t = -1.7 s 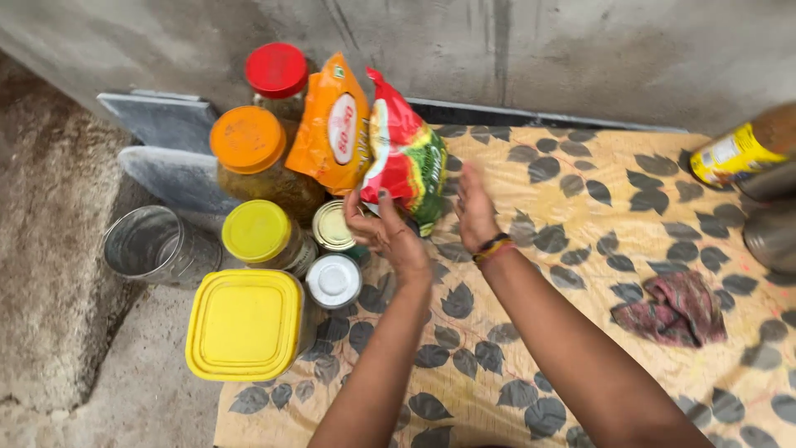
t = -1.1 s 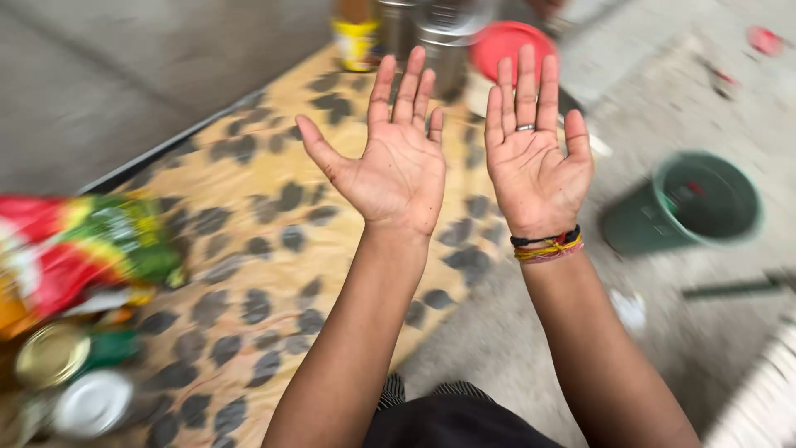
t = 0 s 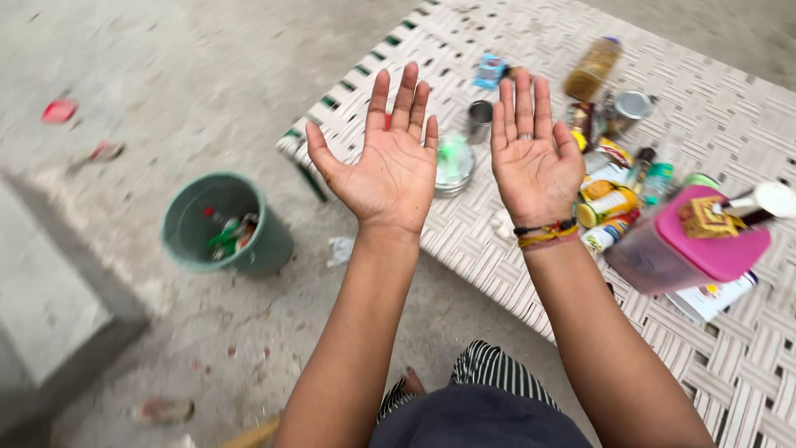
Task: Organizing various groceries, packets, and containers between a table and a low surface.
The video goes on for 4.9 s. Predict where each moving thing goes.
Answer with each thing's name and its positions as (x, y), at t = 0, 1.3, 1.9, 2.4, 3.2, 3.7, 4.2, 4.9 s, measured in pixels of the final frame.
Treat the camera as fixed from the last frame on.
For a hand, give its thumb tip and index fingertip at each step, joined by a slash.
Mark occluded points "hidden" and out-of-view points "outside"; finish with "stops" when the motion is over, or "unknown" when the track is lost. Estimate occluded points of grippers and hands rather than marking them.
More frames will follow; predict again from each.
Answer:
Gaurvi turmeric powder packet: hidden (604, 180) (601, 184) (602, 176) (614, 158) (757, 218) outside outside
small metal grater: hidden (601, 162) (613, 145) (550, 134) (550, 134) (550, 134) hidden hidden
left hand: (308, 125)/(390, 75) (599, 174)/(601, 165) (602, 152)/(609, 143) (565, 114)/(564, 98) (613, 149)/(607, 141) (744, 181)/(774, 176) outside unknown
right hand: (560, 118)/(544, 76) (620, 184)/(621, 183) (615, 166)/(614, 175) (615, 163)/(619, 165) (669, 134)/(660, 132) outside unknown

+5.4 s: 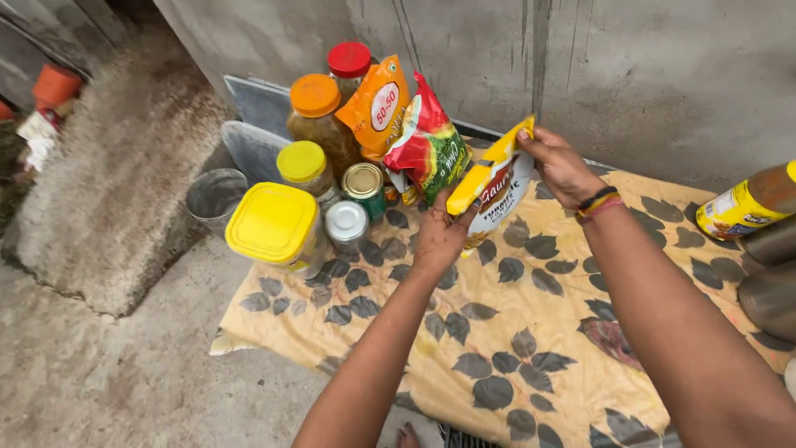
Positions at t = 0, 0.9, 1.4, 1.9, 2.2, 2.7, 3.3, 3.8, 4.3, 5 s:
Gaurvi turmeric powder packet: (495, 187) (465, 175) (456, 176) (466, 168) stops
left hand: (474, 204)/(460, 184) (438, 147)/(438, 165) (433, 152)/(431, 163) (353, 132)/(353, 133) (316, 150)/(319, 149) (371, 150)/(391, 136) (649, 329)/(767, 409) unknown
right hand: (520, 133)/(508, 141) (511, 140)/(518, 137) (477, 144)/(486, 142) (579, 190)/(547, 181) (589, 227)/(547, 202) (600, 249)/(565, 204) outside unknown

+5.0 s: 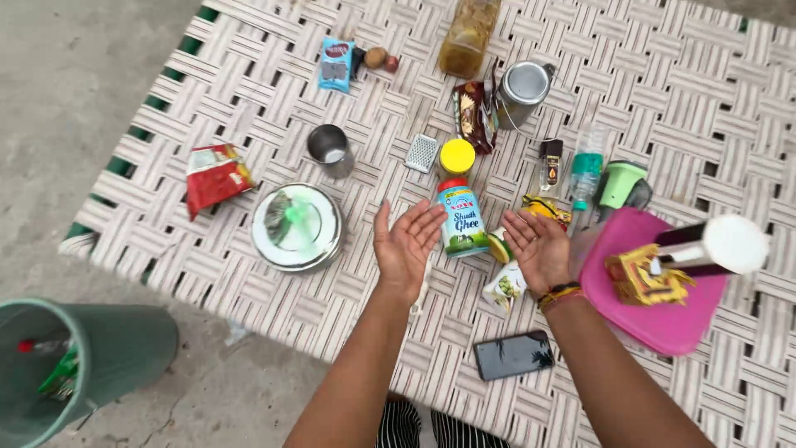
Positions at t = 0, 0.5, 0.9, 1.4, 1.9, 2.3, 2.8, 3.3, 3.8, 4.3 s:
blue Nova ghee jar with red lid: (461, 218) (467, 219) (452, 213) (444, 215) (435, 217) (462, 252) outside hidden hidden hidden
yellow Anik ghee jar: (507, 239) (507, 239) (507, 239) (514, 220) (516, 243) (620, 297) outside outside hidden hidden
left hand: (378, 200)/(428, 196) (458, 211)/(443, 217) (458, 218)/(443, 209) (441, 216)/(436, 205) (443, 220)/(422, 204) (423, 277)/(426, 217) unknown
right hand: (543, 214)/(519, 211) (483, 202)/(480, 205) (494, 211)/(493, 202) (497, 212)/(531, 218) (517, 240)/(522, 224) (738, 308)/(572, 236) unknown

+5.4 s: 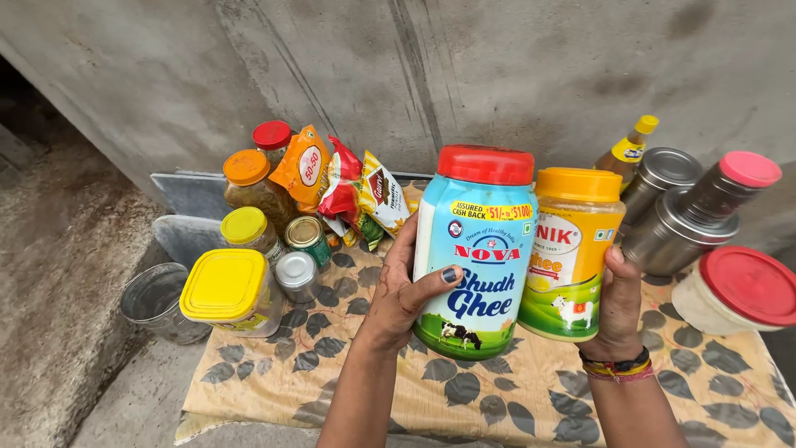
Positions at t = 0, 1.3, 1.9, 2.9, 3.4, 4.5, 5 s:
blue Nova ghee jar with red lid: (474, 253) (414, 193) (419, 199) (392, 189) (370, 223) (364, 261) (362, 257)
yellow Anik ghee jar: (568, 254) (488, 194) (506, 188) (474, 194) (436, 233) (427, 304) (392, 297)
left hand: (451, 276)/(438, 208) (387, 191)/(381, 145) (368, 190)/(399, 164) (359, 185)/(360, 157) (375, 233)/(322, 189) (369, 285)/(336, 272) (371, 276)/(328, 258)
right hand: (615, 250)/(567, 219) (516, 175)/(484, 162) (538, 164)/(493, 150) (483, 188)/(459, 173) (423, 246)/(436, 213) (421, 329)/(440, 303) (389, 317)/(401, 298)

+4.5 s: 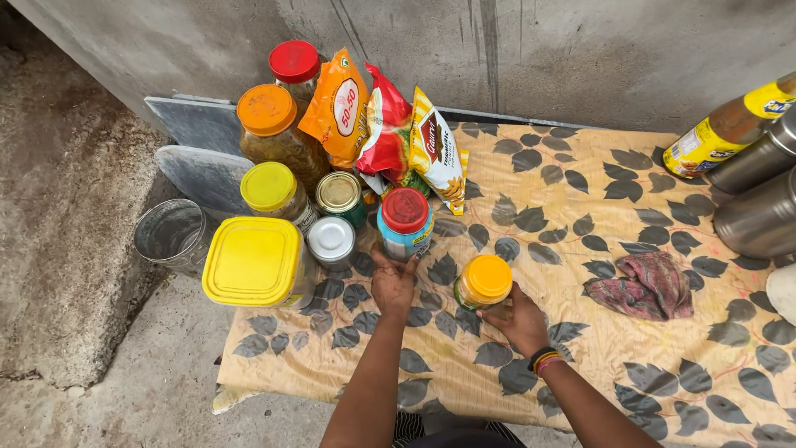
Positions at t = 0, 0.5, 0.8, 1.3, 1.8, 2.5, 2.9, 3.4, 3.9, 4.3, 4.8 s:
blue Nova ghee jar with red lid: (405, 224) (403, 220) (390, 209) stops
yellow Anik ghee jar: (483, 283) (442, 273) (425, 269) (429, 266) (659, 296) outside outside outside stops
pink checked cloth rag: (642, 286) (642, 286) (642, 286) (642, 286) (642, 286) (640, 281) (640, 280) (648, 279) (657, 279) (667, 278) (684, 298)
left hand: (418, 259)/(377, 242) (420, 250)/(368, 225) (409, 240)/(360, 216) (410, 240)/(357, 215) (557, 265)/(544, 242) (717, 342)/(737, 324) (707, 336)/(714, 327) (704, 343)/(710, 323) (704, 348)/(705, 320) (724, 334)/(708, 315) outside
right hand: (479, 315)/(500, 284) (442, 300)/(454, 276) (425, 297)/(438, 269) (418, 289)/(442, 249) (628, 297)/(680, 290) outside outside outside outside outside outside

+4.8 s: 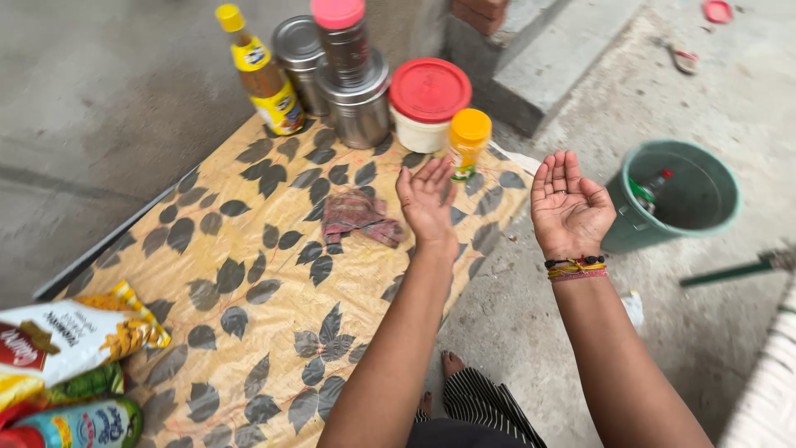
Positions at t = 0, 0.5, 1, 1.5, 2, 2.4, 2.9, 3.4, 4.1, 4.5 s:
left hand: (402, 171)/(435, 160) (755, 266)/outside outside outside outside outside outside outside outside outside
right hand: (585, 178)/(570, 154) outside outside outside outside outside outside outside outside outside

